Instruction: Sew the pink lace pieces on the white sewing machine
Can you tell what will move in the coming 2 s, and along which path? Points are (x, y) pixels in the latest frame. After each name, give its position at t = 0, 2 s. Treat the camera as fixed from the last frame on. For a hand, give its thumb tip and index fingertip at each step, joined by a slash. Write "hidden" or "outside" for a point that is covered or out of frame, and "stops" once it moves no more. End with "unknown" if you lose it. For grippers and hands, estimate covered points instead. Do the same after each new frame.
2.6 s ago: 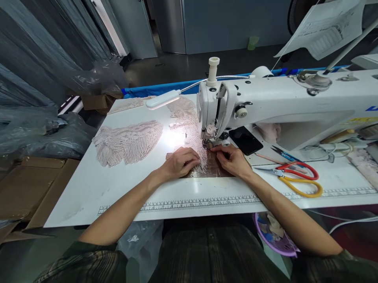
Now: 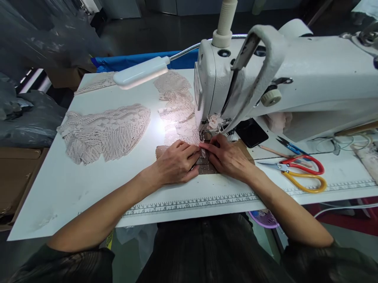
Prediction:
pink lace piece: (188, 135) (181, 124)
left hand: (199, 165)/(199, 158) (200, 157)/(197, 141)
right hand: (209, 154)/(199, 146) (213, 140)/(211, 140)

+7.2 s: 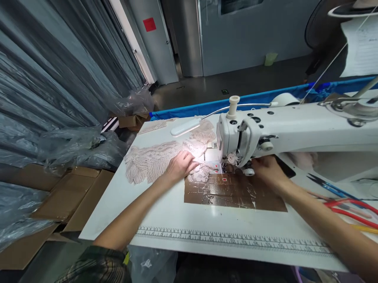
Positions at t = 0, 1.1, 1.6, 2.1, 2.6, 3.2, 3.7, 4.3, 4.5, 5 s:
pink lace piece: (198, 161) (206, 150) stops
pink lace piece: hidden (162, 157) (162, 159) (215, 192) (222, 200) (231, 198) (234, 193) (208, 194) stops
left hand: (197, 162)/(194, 159) (172, 158)/(168, 157) (177, 162)/(177, 168) (192, 172)/(194, 167) (202, 191)/(196, 190) (212, 186)/(206, 189) (221, 207)/(223, 190) (210, 188)/(203, 170) stops

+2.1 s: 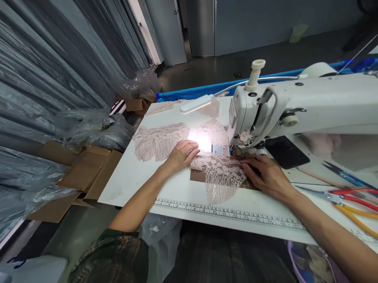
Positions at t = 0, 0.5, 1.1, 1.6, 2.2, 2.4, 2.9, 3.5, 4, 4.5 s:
pink lace piece: (220, 173) (228, 180) (237, 179) (240, 174) (213, 175) stops
left hand: (198, 153)/(200, 149) (208, 170)/(201, 169) (218, 166)/(212, 169) (225, 187)/(229, 172) (216, 169)/(209, 152) (216, 167)/(208, 151) (215, 167)/(207, 151) (213, 167)/(208, 153) (212, 169)/(207, 153) (212, 169)/(206, 151)
right hand: (244, 168)/(240, 164) (245, 181)/(250, 182) (258, 165)/(255, 159) (256, 167)/(255, 154) (233, 160)/(229, 155) (236, 169)/(225, 162) (235, 171)/(226, 165) (234, 170)/(224, 162) (237, 176)/(224, 170) (236, 178)/(224, 174)

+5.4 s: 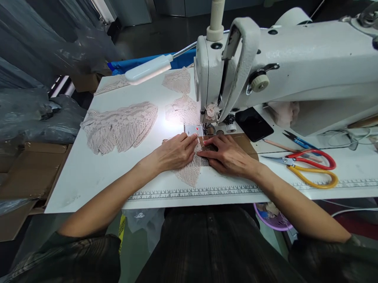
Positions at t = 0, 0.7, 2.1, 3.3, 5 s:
pink lace piece: (188, 159) (193, 153) (191, 147) (194, 140) (199, 146)
left hand: (195, 153)/(198, 145) (202, 149)/(203, 138) (200, 146)/(205, 142) (202, 140)/(204, 131) (201, 145)/(201, 145)
right hand: (209, 159)/(198, 156) (213, 153)/(204, 150) (212, 153)/(204, 148) (211, 146)/(202, 137) unknown

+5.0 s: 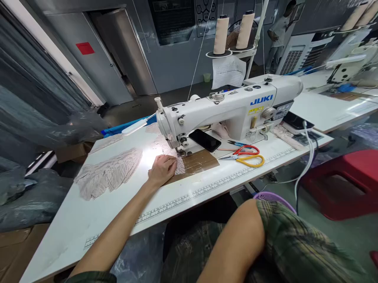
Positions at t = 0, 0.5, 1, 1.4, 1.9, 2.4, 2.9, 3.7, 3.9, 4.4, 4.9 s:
pink lace piece: (174, 163) (181, 155) (172, 155) (169, 159) (167, 155) (165, 153) (165, 152) (167, 156) (168, 156) (165, 154) (163, 153)
left hand: (176, 162)/(178, 164) (180, 161)/(183, 161) (178, 182)/(190, 180) (170, 172)/(174, 170) (176, 168)/(177, 171) (176, 165)/(178, 167) (175, 166)/(176, 167) (178, 170)/(180, 172) (178, 171)/(180, 173) (179, 173)/(180, 174) (178, 173)/(179, 170)

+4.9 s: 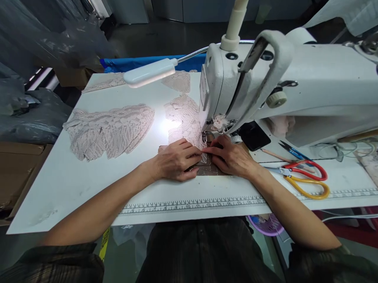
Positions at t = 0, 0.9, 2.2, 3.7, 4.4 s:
pink lace piece: (189, 138) (189, 133) (185, 124) (182, 125) (182, 129)
left hand: (199, 167)/(201, 162) (201, 163)/(202, 151) (203, 160)/(202, 142) (200, 153)/(198, 136) (199, 154)/(199, 135)

